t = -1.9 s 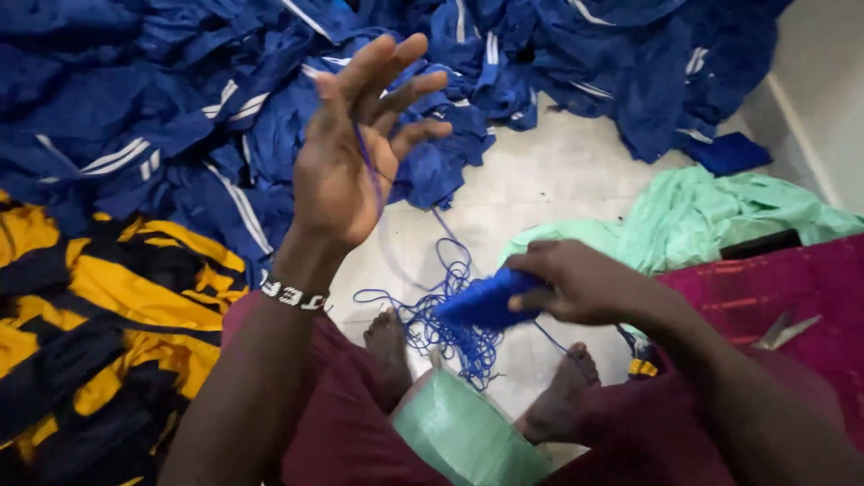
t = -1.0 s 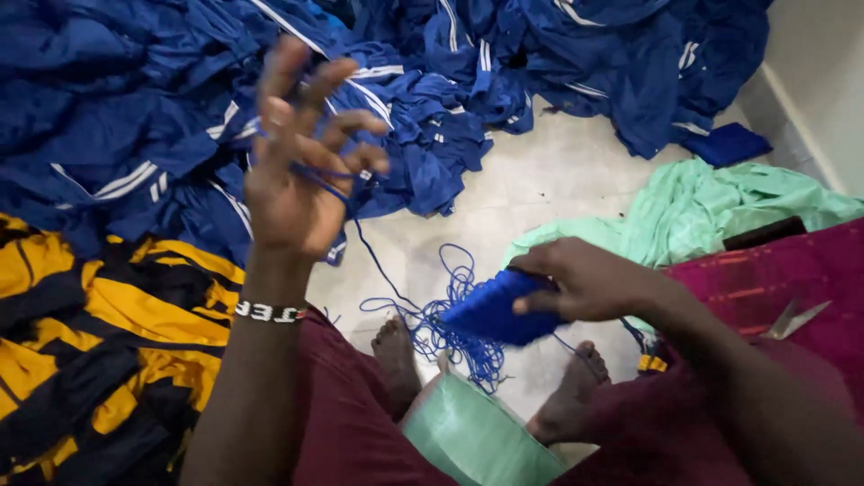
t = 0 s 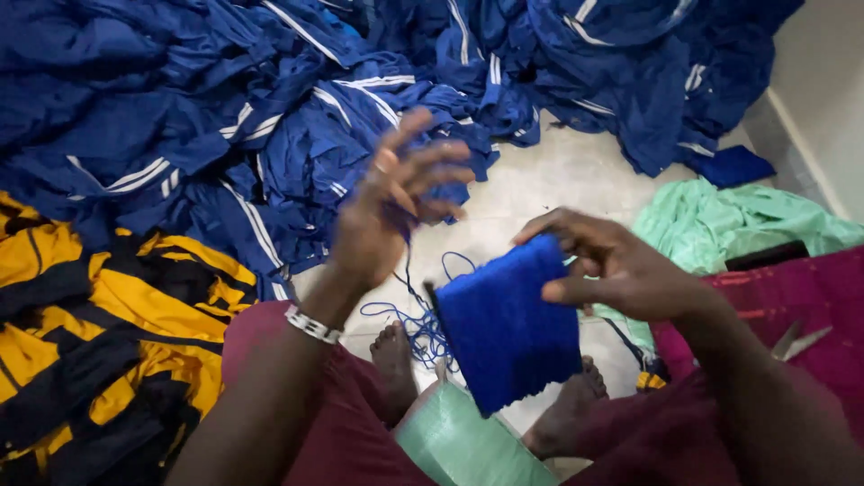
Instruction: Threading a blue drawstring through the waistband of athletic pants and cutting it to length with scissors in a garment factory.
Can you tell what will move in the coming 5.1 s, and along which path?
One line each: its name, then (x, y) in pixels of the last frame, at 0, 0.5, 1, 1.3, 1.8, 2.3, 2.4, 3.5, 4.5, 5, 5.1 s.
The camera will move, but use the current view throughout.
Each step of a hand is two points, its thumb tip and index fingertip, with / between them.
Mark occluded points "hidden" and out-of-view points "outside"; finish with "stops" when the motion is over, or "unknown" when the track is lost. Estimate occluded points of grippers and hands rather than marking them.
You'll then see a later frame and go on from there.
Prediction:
flat spool of blue cord: (510, 324) (572, 198) (549, 208) (583, 186) (563, 159) (507, 318) (519, 296) (573, 193) (508, 239) (490, 224) (490, 224)
loose blue drawstring cord: (424, 332) (475, 338) (456, 347) (454, 346) (457, 347) (418, 342) (417, 337) (461, 345) (464, 339) (492, 336) (492, 336)
left hand: (391, 156)/(431, 116) (474, 249)/(490, 272) (432, 204)/(503, 197) (455, 244)/(481, 260) (446, 232)/(516, 281) (363, 170)/(396, 126) (364, 186)/(439, 165) (469, 269)/(496, 319) (439, 334)/(429, 330) (443, 402)/(437, 384) (415, 368)/(433, 333)
right hand: (542, 292)/(519, 251) (614, 176)/(629, 143) (608, 190)/(601, 151) (606, 167)/(620, 139) (623, 144)/(624, 127) (514, 282)/(492, 252) (547, 241)/(521, 215) (625, 135)/(623, 152) (515, 216)/(537, 199) (841, 290)/(841, 298) outside

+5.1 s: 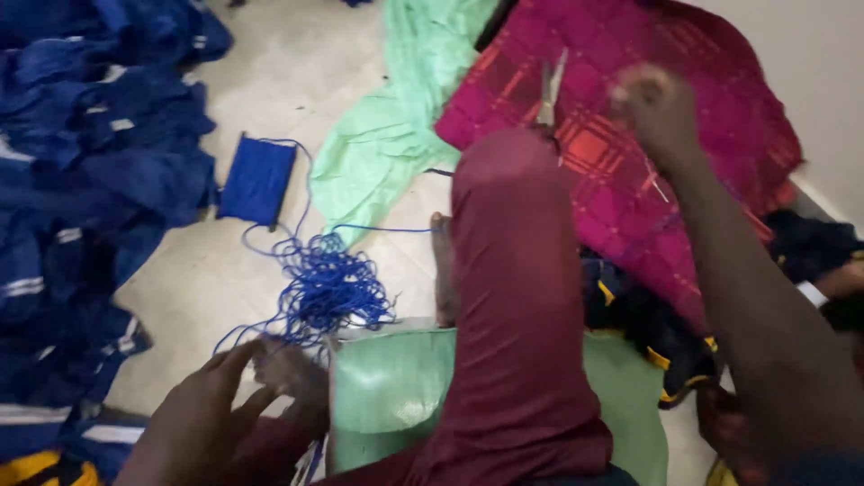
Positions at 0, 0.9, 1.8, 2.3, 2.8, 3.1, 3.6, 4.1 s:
loose blue drawstring cord: (328, 283) (330, 291) (271, 323) (259, 330) (272, 320) (269, 319) stops
thin metal threading needle: (656, 186) hidden (62, 113) (38, 131) (12, 150) outside (13, 158) (65, 159)
left hand: (270, 392)/(262, 342) (277, 239)/(264, 210) (80, 184)/(123, 187) (27, 193)/(79, 218) (82, 200)/(104, 182) (17, 192)/(64, 184) outside outside/(12, 182)
right hand: (615, 87)/(616, 88) (462, 43)/(470, 52) (50, 131)/(10, 101) outside (1, 114)/outside outside (34, 101)/(40, 91) (66, 56)/(44, 53)

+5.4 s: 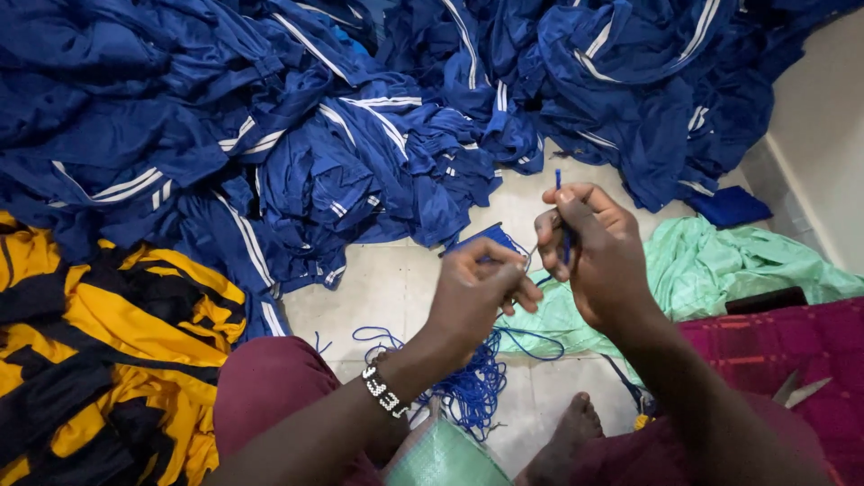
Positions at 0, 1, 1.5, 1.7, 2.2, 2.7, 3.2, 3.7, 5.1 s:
loose blue drawstring cord: (467, 378) (464, 374) (466, 379) (466, 380) (465, 381) (464, 389) (470, 408) (403, 378) (477, 410)
thin metal threading needle: (535, 281) (501, 219) (508, 222) (508, 224) (502, 228) hidden hidden hidden (462, 328)
left hand: (522, 266)/(526, 262) (491, 225)/(519, 248) (500, 235)/(526, 251) (499, 235)/(527, 247) (501, 241)/(519, 250) (500, 256)/(510, 254) (508, 285)/(517, 283) (497, 347)/(511, 340) (470, 324)/(483, 326)
right hand: (563, 195)/(549, 198) (510, 229)/(505, 222) (513, 229)/(509, 217) (507, 229)/(509, 222) (518, 236)/(513, 231) (516, 238)/(514, 232) (520, 273)/(522, 272) (506, 333)/(511, 326) (487, 348)/(500, 340)

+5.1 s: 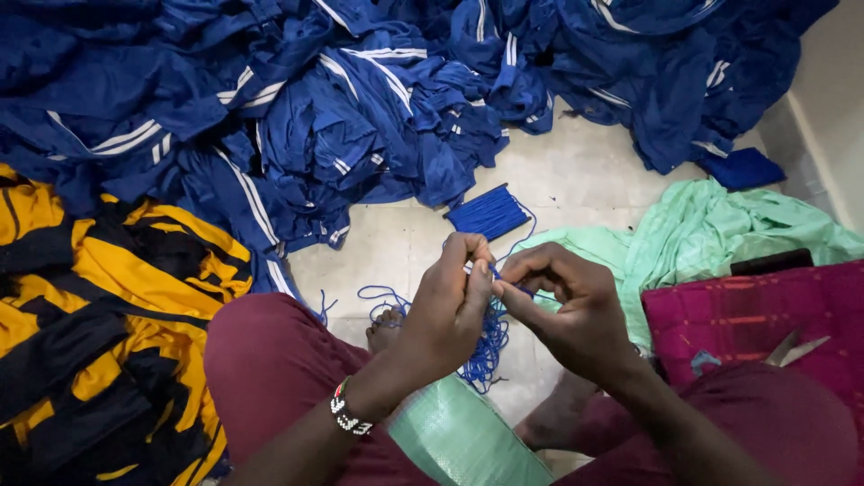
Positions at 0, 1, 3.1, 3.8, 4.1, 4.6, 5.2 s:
loose blue drawstring cord: (483, 344) (482, 318) (451, 297) (446, 303) (450, 337) (544, 343) (500, 424)
thin metal threading needle: (470, 267) (467, 263) (537, 301) (503, 294) (539, 275) (614, 234) (745, 162)
blue athletic pants with white stripes: (317, 139) (317, 139) (319, 138) (292, 137) (284, 195) (464, 437) (525, 341)
left hand: (477, 263)/(491, 265) (481, 263)/(502, 247) (304, 133)/(292, 118) (293, 174)/(293, 161) (288, 248)/(294, 222) (447, 323)/(434, 289) (305, 302)/(350, 276)
right hand: (495, 285)/(507, 277) (547, 250)/(585, 224) (555, 299)/(560, 327) (522, 296)/(551, 321) (563, 264)/(580, 311) (493, 353)/(551, 333) (743, 283)/(769, 244)

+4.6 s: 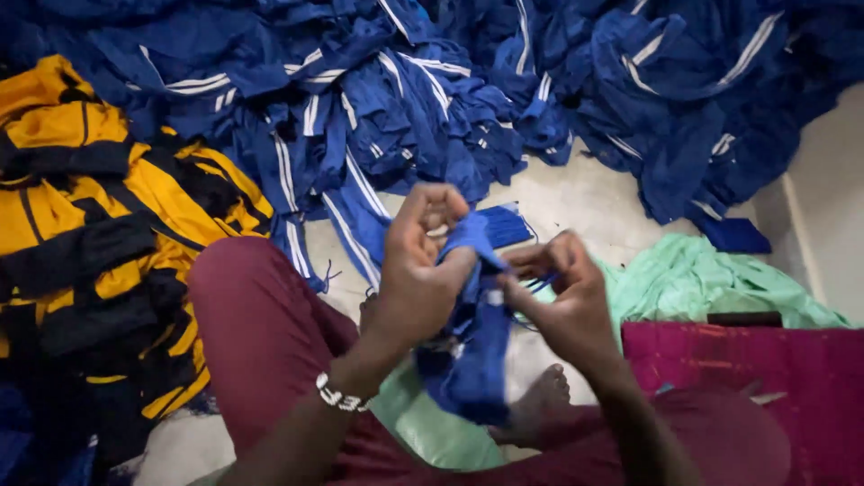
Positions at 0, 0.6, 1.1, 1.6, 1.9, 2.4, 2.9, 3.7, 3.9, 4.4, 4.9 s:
loose blue drawstring cord: (537, 283) (485, 363) hidden hidden hidden (589, 233) (587, 239) (584, 248) (583, 250) (531, 268) (474, 287)
thin metal threading needle: (608, 223) (717, 175) (600, 154) (621, 138) (610, 159) (594, 188) (571, 208) (562, 225) (564, 233) hidden hidden
blue athletic pants with white stripes: (466, 324) (519, 268) (503, 293) (533, 272) (558, 249) (520, 217) (524, 234) (515, 238) (511, 235) (509, 247) (526, 250)
left hand: (466, 247)/(465, 212) (356, 213)/(398, 198) (448, 259)/(492, 212) (546, 202)/(577, 155) (592, 222)/(629, 202) (554, 188)/(578, 176) (557, 200)/(583, 177) (550, 220)/(578, 205) (556, 225)/(585, 213) (565, 218)/(590, 206) (562, 206)/(569, 201)
right hand: (495, 285)/(545, 277) (702, 271)/(727, 244) (546, 269)/(602, 245) (605, 183)/(637, 193) (633, 186)/(675, 199) (631, 203)/(620, 243) (609, 203)/(618, 248) (588, 222)/(609, 257) (584, 224)/(596, 243) (558, 217)/(541, 210) (570, 180)/(578, 189)

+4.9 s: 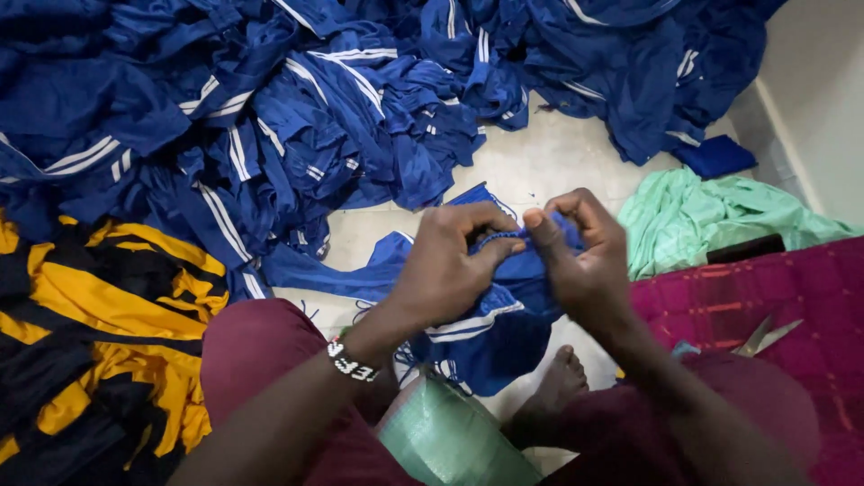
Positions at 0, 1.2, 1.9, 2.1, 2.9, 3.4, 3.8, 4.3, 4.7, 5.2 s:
loose blue drawstring cord: (439, 371) (400, 351) (403, 348) (444, 370) (423, 350) (441, 371) (444, 375) (440, 368) (441, 379) (425, 363)
blue athletic pants with white stripes: (489, 317) (492, 294) (480, 293) (483, 279) (514, 288) (497, 291) (495, 296) (497, 302) (500, 307) (469, 281)
left hand: (521, 240)/(527, 233) (496, 238)/(507, 229) (473, 204)/(455, 246) (475, 197)/(460, 231) (497, 231)/(497, 221) (452, 243)/(482, 206) (493, 235)/(500, 234) (500, 239)/(502, 238) (511, 237)/(487, 272) (441, 193)/(421, 238)
right hand: (522, 211)/(534, 216) (536, 220)/(550, 228) (522, 211)/(540, 258) (553, 205)/(566, 227) (543, 212)/(547, 206) (524, 209)/(525, 204) (528, 210)/(533, 204) (518, 213)/(528, 228) (517, 216)/(502, 253) (604, 188)/(591, 180)

